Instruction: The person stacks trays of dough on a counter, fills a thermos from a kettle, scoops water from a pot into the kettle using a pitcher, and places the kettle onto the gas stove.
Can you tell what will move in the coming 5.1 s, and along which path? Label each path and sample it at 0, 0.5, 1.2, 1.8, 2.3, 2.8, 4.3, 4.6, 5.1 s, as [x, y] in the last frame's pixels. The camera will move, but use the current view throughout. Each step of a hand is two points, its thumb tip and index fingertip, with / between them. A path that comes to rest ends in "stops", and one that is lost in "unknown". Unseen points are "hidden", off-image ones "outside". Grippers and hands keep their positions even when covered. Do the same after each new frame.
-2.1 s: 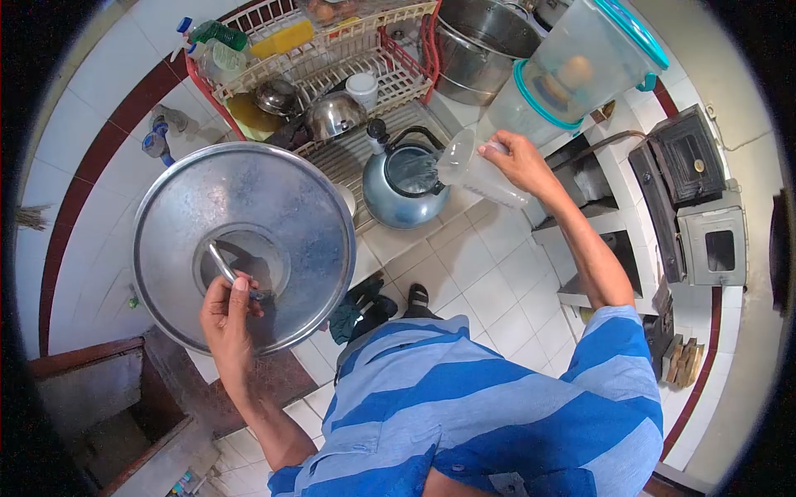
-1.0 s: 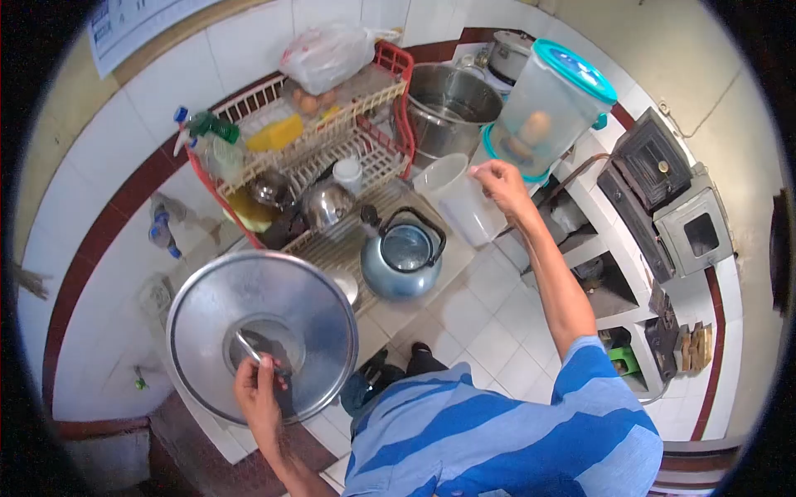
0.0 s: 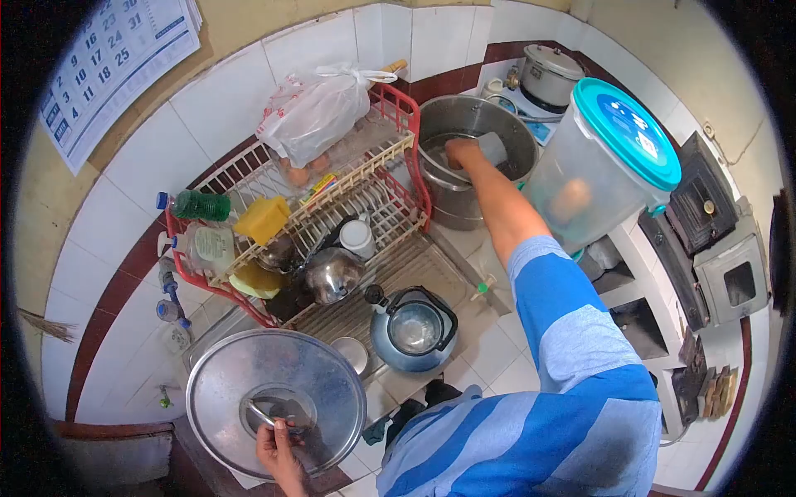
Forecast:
clear plastic pitcher: [486, 150] [453, 153] [464, 121] [480, 283] [480, 332] [472, 336] [410, 264] [394, 226] [380, 201]
large steel pot lid: [276, 406] [280, 410] [276, 434] [279, 446] [284, 441] [281, 440] [263, 442] [268, 443] [286, 436]
left hand: [276, 421]/[284, 425] [280, 425]/[289, 429] [276, 449]/[284, 451] [277, 462]/[284, 463] [285, 456]/[292, 458] [285, 455]/[291, 457] [267, 455]/[274, 457] [269, 455]/[277, 456] [286, 451]/[294, 451]
right hand: [455, 160]/[452, 153] [458, 137]/[463, 141] [495, 104]/[494, 111] [535, 277]/[525, 279] [513, 326]/[510, 325] [480, 329]/[489, 323] [424, 275]/[426, 257] [408, 256]/[405, 247] [410, 223]/[407, 221]

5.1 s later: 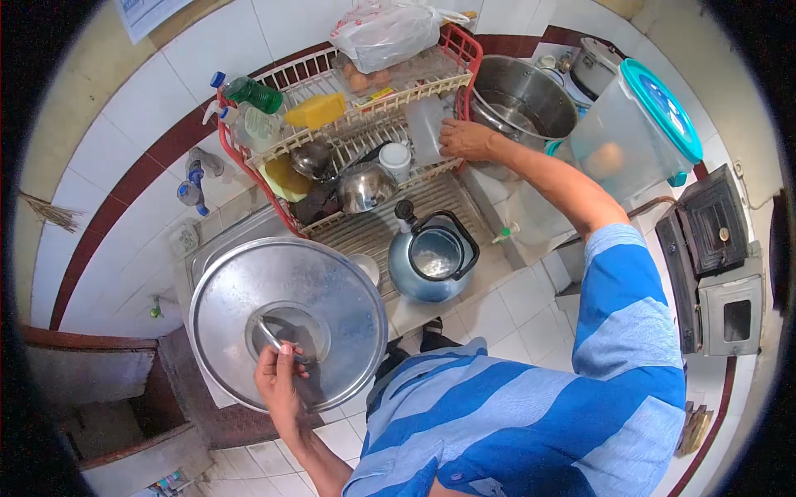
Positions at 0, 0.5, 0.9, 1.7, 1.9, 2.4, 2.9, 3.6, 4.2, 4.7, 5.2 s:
large steel pot lid: [287, 328] [348, 248] [531, 55] [565, 42] [555, 57] [520, 84] [518, 91] [518, 96] stops
small kettle lid with black knob: [366, 270] [366, 270] [366, 270] [366, 270] [366, 270] [366, 270] [366, 270] [366, 270] [366, 270] [359, 274] [354, 283]
left hand: [284, 344]/[292, 348] [332, 268]/[339, 273] [494, 31]/[501, 44] [557, 21]/[560, 30] [557, 41]/[559, 50] [533, 75]/[534, 78] [528, 81]/[529, 84] [531, 81]/[530, 86] [386, 199]/[381, 202] [345, 288]/[341, 288] [338, 296]/[336, 293]
right hand: [453, 152]/[449, 151] [469, 178]/[461, 165] [538, 282]/[533, 271] [547, 321]/[545, 311] [540, 324]/[540, 312] [532, 328]/[530, 318] [532, 330]/[530, 321] [533, 328]/[532, 317] [461, 325]/[455, 320] [390, 326]/[386, 316] [388, 312]/[382, 309]

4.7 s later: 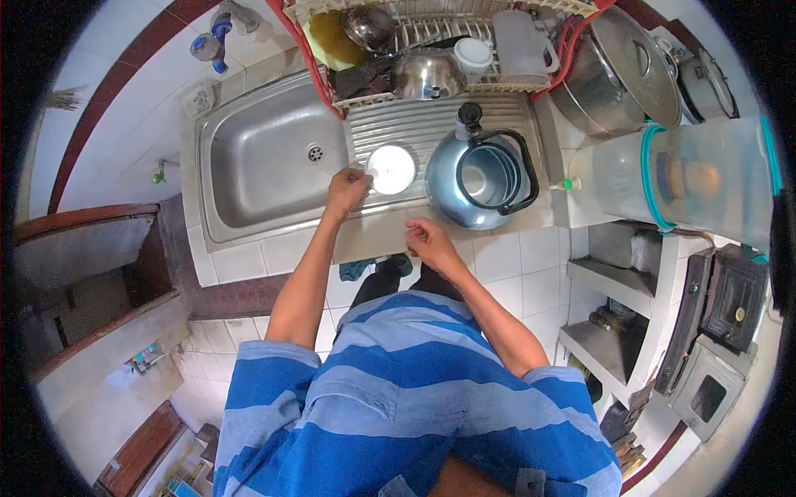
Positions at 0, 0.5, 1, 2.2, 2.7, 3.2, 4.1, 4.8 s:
small kettle lid with black knob: [391, 169] [384, 178] [433, 218] [487, 175] [487, 173] [485, 171] [504, 177] [495, 187]
left hand: [370, 180]/[364, 179] [360, 189]/[359, 185] [404, 223]/[404, 216] [471, 202]/[459, 168] [472, 196]/[466, 166] [472, 196]/[467, 162] [498, 199]/[505, 172] [493, 206]/[502, 176]
right hand: [408, 238]/[407, 225] [412, 223]/[406, 216] [459, 219]/[430, 209] [496, 193]/[497, 164] [495, 191]/[493, 164] [496, 192]/[493, 168] [540, 172]/[532, 183] [518, 189]/[523, 188]

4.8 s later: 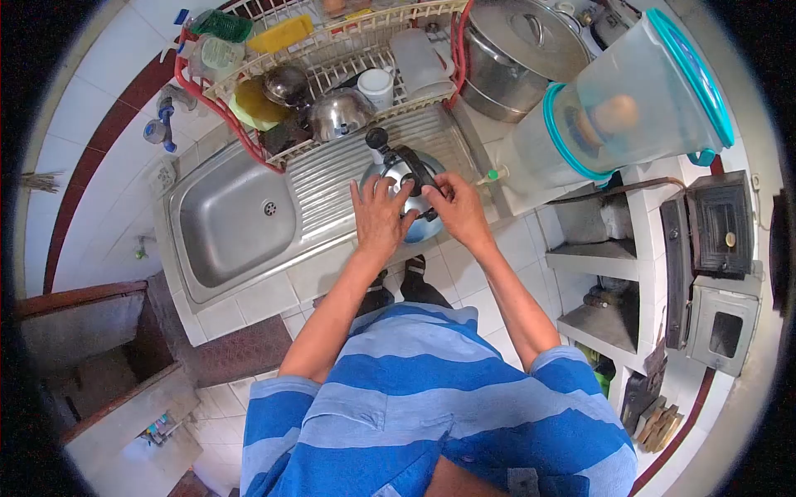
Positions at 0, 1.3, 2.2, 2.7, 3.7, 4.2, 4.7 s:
blue metal kettle: [407, 196] [408, 216] [515, 361] [554, 411] [651, 379] [667, 355] [664, 351]
left hand: [413, 214]/[411, 184] [324, 241]/[311, 222] [540, 311]/[532, 310] [551, 312]/[544, 306] [607, 288]/[603, 283] [603, 311]/[599, 309] [605, 311]/[601, 309]
right hand: [425, 191]/[434, 189] [406, 202]/[411, 211] [547, 386]/[536, 390] [585, 430]/[576, 428] [675, 389]/[671, 391] [689, 363]/[687, 363] [687, 357]/[685, 358]

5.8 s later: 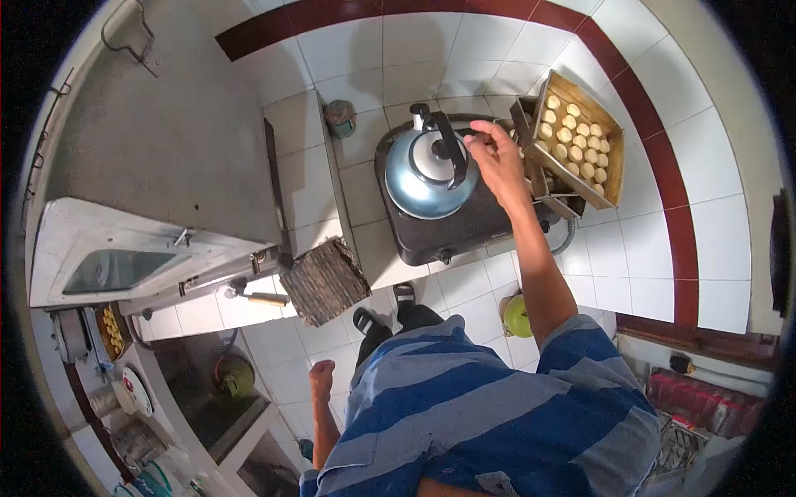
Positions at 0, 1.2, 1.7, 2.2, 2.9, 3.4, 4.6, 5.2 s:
black stove knob: [445, 256] [445, 256] [445, 256] [435, 252] [420, 234] [421, 233] hidden [511, 336]
left hand: [332, 363]/[332, 363] [455, 328]/[470, 329] [443, 293]/[434, 286] [445, 258]/[427, 252] [432, 245]/[425, 251] [430, 246]/[442, 254] [532, 357]/[530, 337] [491, 412]/[489, 407]
right hand: [469, 140]/[472, 129] [502, 404]/[501, 396] [515, 413]/[516, 408] [478, 422]/[479, 417] [460, 406]/[460, 402] [460, 409]/[460, 405] [495, 423]/[497, 418] [510, 430]/[507, 428]

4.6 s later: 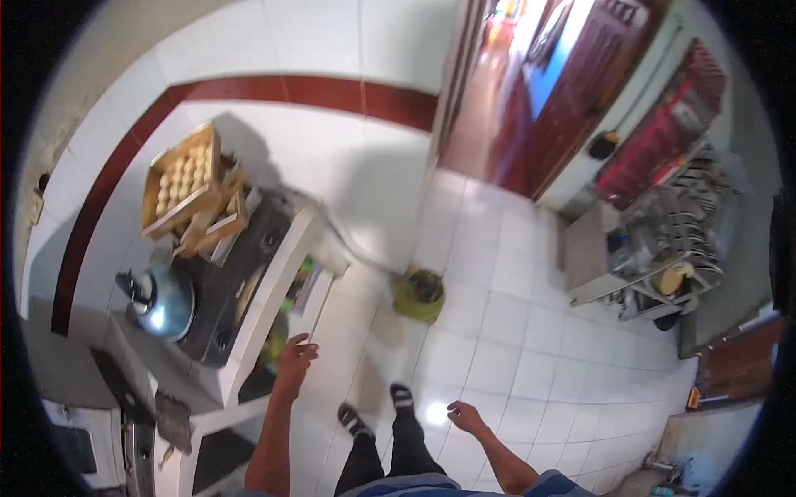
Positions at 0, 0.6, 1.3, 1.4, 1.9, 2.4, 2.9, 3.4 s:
left hand: [316, 351]/[308, 336] [313, 435]/[308, 431] outside outside outside unknown
right hand: [448, 414]/[449, 408] [468, 407]/[469, 406] [408, 428]/[411, 425] [397, 443]/[399, 440] [335, 476]/[338, 474] [293, 490]/[295, 488] outside outside

